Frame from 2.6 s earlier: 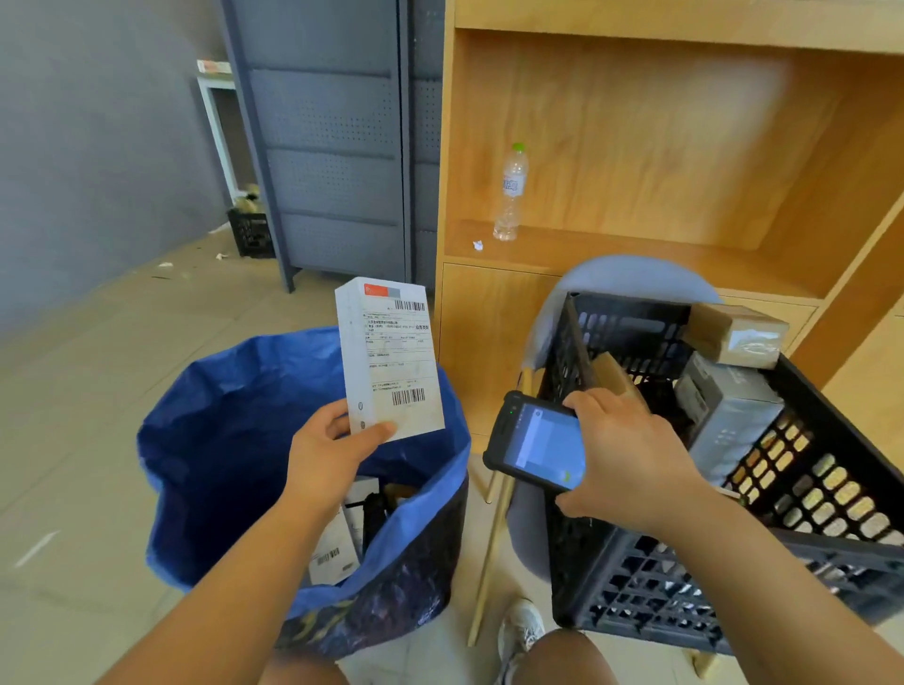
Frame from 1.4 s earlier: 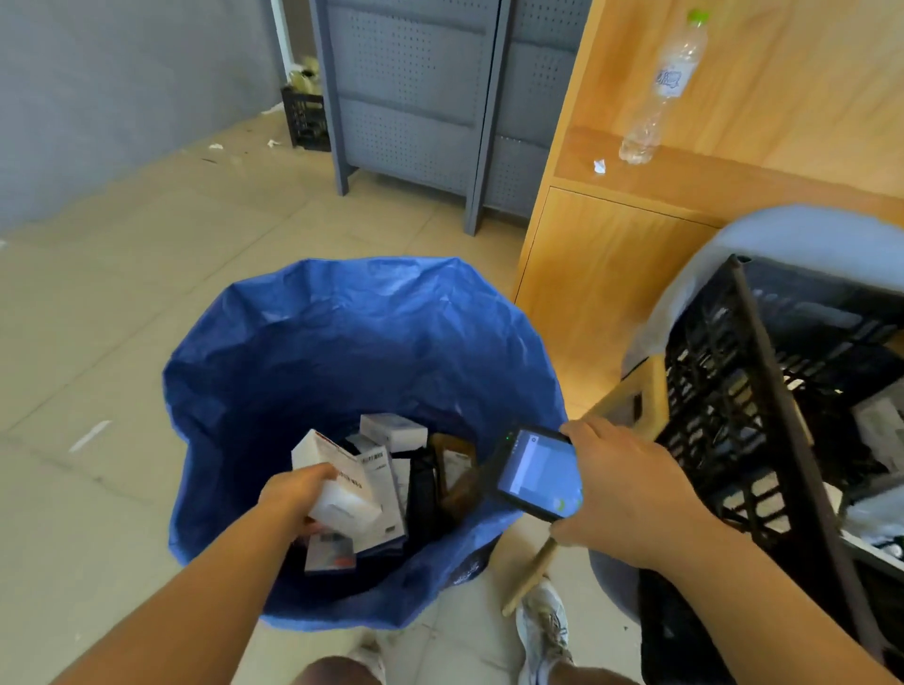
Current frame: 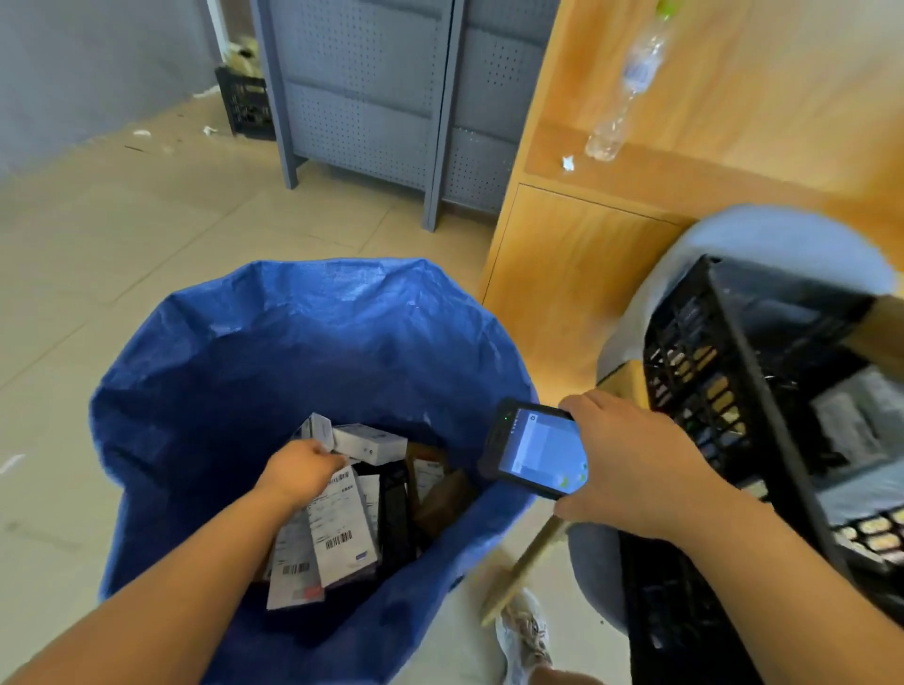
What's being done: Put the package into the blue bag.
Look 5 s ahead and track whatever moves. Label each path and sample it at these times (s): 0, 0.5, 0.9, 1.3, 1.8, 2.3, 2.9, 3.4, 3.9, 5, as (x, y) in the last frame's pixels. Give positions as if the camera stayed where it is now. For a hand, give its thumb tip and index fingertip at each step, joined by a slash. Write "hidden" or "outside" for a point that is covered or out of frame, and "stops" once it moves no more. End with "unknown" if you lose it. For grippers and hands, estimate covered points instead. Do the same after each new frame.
handheld barcode scanner: (540, 449) outside outside outside outside outside outside outside outside (748, 596)
brown cardboard box with large label: (879, 336) (879, 336) (879, 336) (879, 336) (897, 352) outside (807, 404) (744, 409) (634, 395) (397, 452)
left hand: (342, 457)/(335, 472) (611, 463)/(588, 484) outside outside outside outside outside/(826, 359) (852, 515)/(806, 465) (714, 492)/(703, 471) (405, 475)/(360, 478)
right hand: (555, 506)/(555, 424) outside outside outside outside outside outside outside outside outside/(764, 528)

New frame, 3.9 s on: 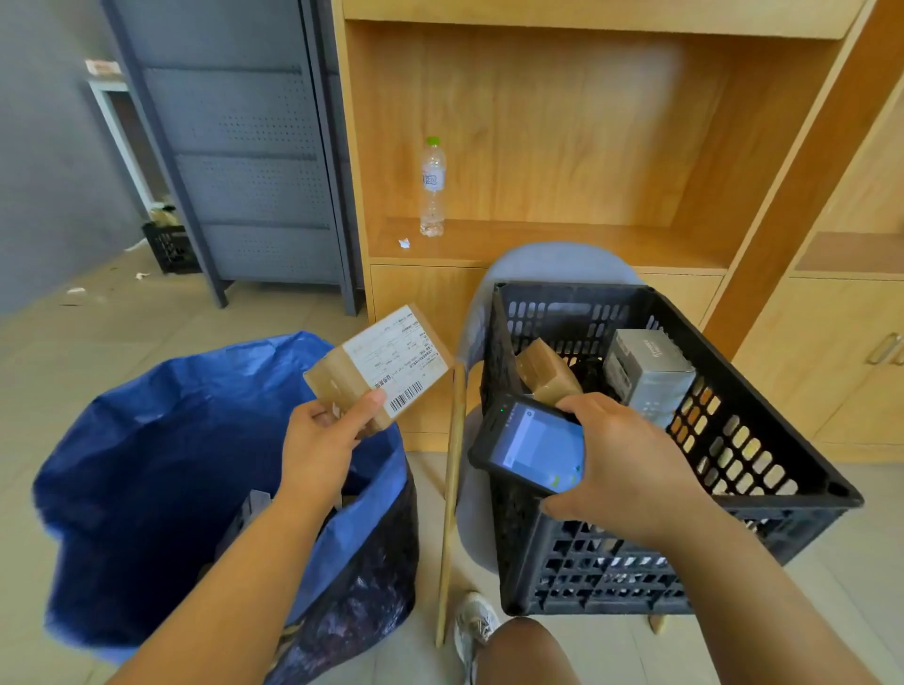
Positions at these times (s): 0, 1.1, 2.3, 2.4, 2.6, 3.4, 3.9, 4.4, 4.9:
handheld barcode scanner: (534, 445) (427, 449) (378, 420) (379, 419) (386, 410) (718, 423) (758, 371) (750, 372) (784, 352)
brown cardboard box with large label: (380, 367) (265, 454) (308, 521) (309, 528) stops
tall gray box with handwritten label: (648, 376) (648, 376) (648, 376) (648, 376) (648, 376) (648, 376) (648, 376) (650, 385) (676, 324)
left hand: (380, 392)/(377, 385) (252, 452)/(239, 477) (287, 536)/(281, 549) (283, 527)/(271, 538) (282, 500)/(267, 516) (567, 385)/(563, 389) (653, 379)/(634, 335) (645, 394)/(655, 339) (705, 286)/(668, 245)
right hand: (533, 503)/(548, 401) (427, 496)/(437, 414) (376, 456)/(383, 405) (377, 455)/(385, 403) (383, 451)/(395, 388) (700, 461)/(749, 396) (736, 397)/(785, 368) (727, 398)/(770, 365) (754, 386)/(806, 348)

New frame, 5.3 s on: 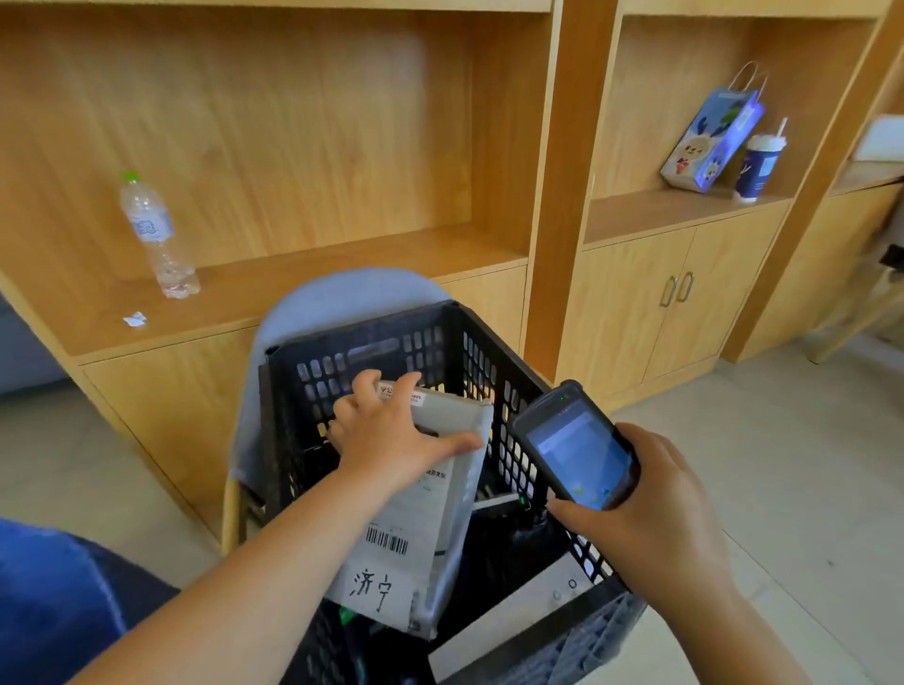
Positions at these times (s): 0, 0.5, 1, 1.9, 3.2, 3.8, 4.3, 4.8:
handheld barcode scanner: (576, 448) (587, 471) (590, 466) outside outside (54, 642) (63, 644) outside
tall gray box with handwritten label: (414, 508) (459, 528) (446, 473) outside outside outside outside outside
left hand: (485, 437)/(418, 372) (463, 503)/(428, 487) (436, 447)/(431, 463) outside outside outside/(42, 664) outside outside
right hand: (549, 503)/(591, 432) (564, 526)/(611, 450) (567, 528)/(614, 453) outside/(186, 677) outside outside/(71, 598) outside/(83, 597) outside/(45, 623)

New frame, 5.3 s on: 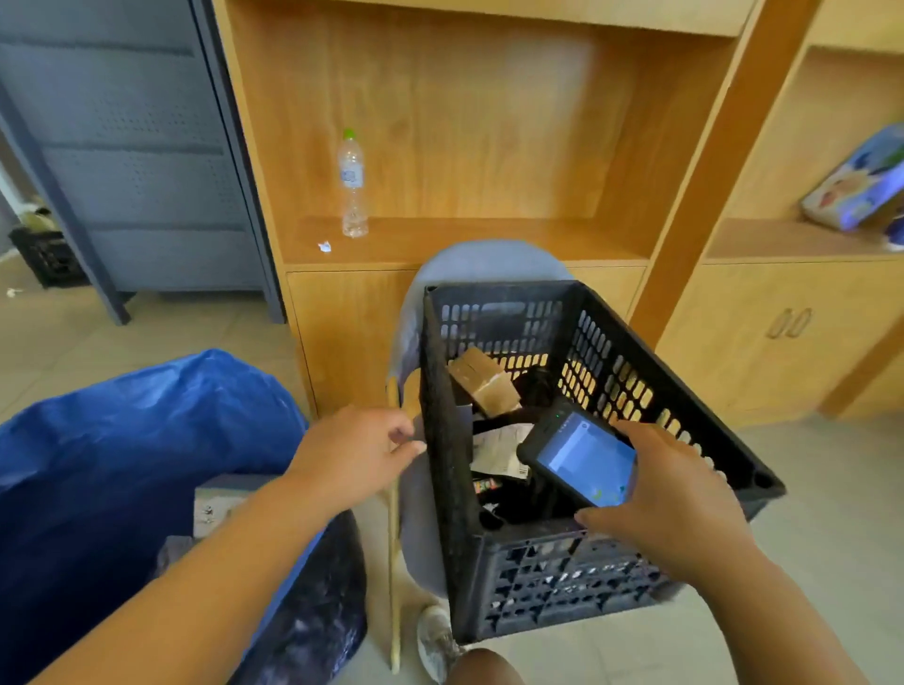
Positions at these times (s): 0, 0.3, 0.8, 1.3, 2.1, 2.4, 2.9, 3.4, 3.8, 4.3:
handheld barcode scanner: (581, 456) (657, 418) (639, 399) (650, 396) (670, 382) (655, 368) (442, 431) (281, 519) (273, 516) (250, 520)
black plastic mailer with wide label: (501, 452) (501, 452) (501, 452) (530, 444) (556, 385) (513, 346) (240, 413) (99, 488) (93, 497) (97, 590)
left hand: (427, 438)/(416, 435) (531, 433)/(523, 427) (512, 444)/(555, 445) (524, 425)/(545, 402) (530, 371)/(521, 363) (467, 342)/(467, 335) (193, 429)/(189, 425) (47, 515)/(33, 509) (41, 525)/(25, 520) (73, 588)/(45, 593)
right hand: (569, 509)/(607, 417) (644, 460)/(684, 402) (626, 431)/(668, 386) (632, 426)/(680, 386) (643, 409)/(695, 378) (625, 404)/(684, 359) (424, 497)/(474, 395) (288, 588)/(316, 492) (276, 577)/(301, 483) (245, 566)/(266, 486)

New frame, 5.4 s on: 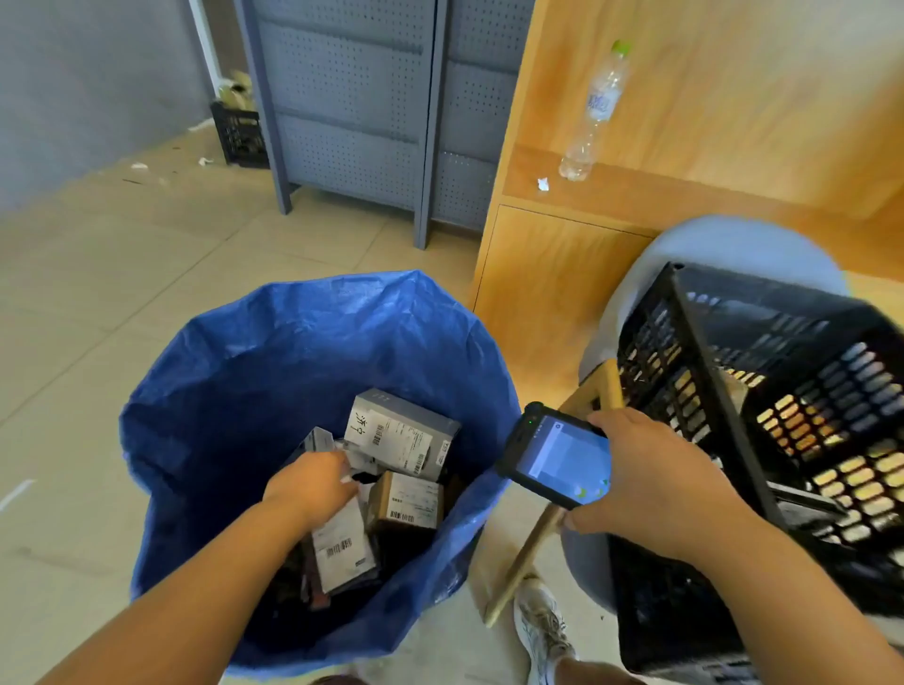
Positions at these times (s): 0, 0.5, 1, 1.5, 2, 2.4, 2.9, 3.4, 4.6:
handheld barcode scanner: (559, 458) outside outside outside outside outside outside outside (557, 566)
taped brown box with torn label: (733, 390) (733, 390) (733, 390) (728, 394) (790, 407) (841, 488) (885, 448) (709, 401) (318, 493)
left hand: (357, 478)/(349, 473) (637, 508)/(630, 515) (861, 467)/(848, 446) (699, 401)/(760, 388) (811, 414)/(790, 350) (863, 500)/(839, 402) outside/(848, 381) (716, 415)/(647, 340) (340, 498)/(248, 450)
right hand: (557, 521)/(576, 431) outside outside outside outside outside outside outside (566, 637)/(581, 513)

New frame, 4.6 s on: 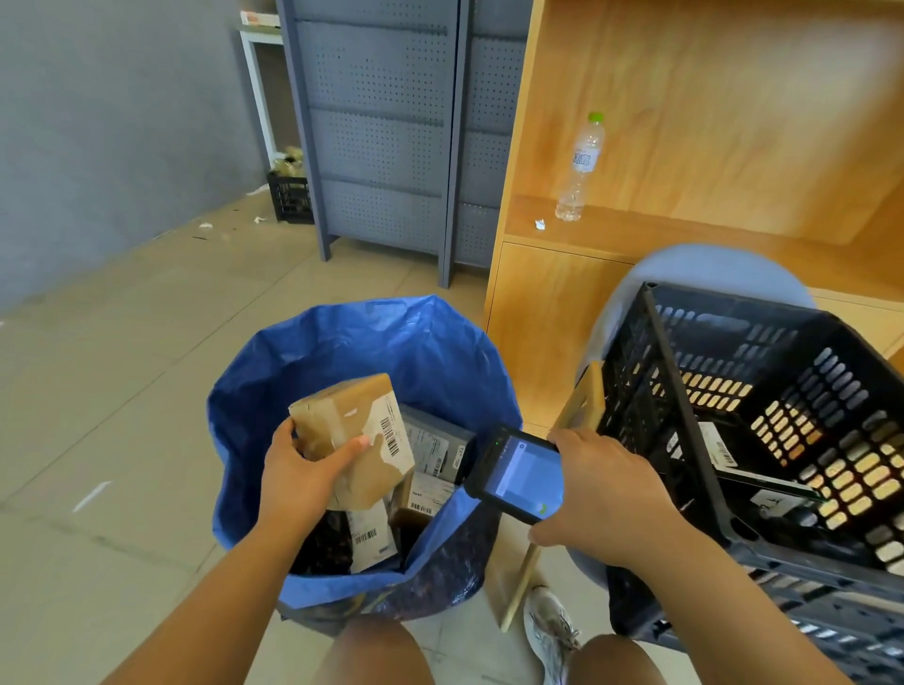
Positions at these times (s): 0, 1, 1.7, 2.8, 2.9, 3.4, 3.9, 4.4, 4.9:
handheld barcode scanner: (520, 476) (467, 410) (527, 395) outside outside outside outside outside outside
taped brown box with torn label: (353, 439) (361, 496) (365, 485) hidden hidden hidden hidden hidden hidden
black plastic mailer with narrow label: (743, 542) (743, 542) (743, 542) (743, 542) (743, 542) (739, 543) (732, 519) (792, 451) (729, 485)
left hand: (368, 439)/(304, 410) (360, 489)/(347, 497) (380, 454)/(367, 461) (786, 500)/(761, 474) (771, 518)/(743, 484) (754, 556)/(719, 494) (742, 484)/(729, 482) (782, 457)/(794, 455) (735, 486)/(702, 433)
right hand: (523, 520)/(539, 443) (465, 433)/(478, 396) (523, 436)/(544, 388) outside outside outside outside outside outside

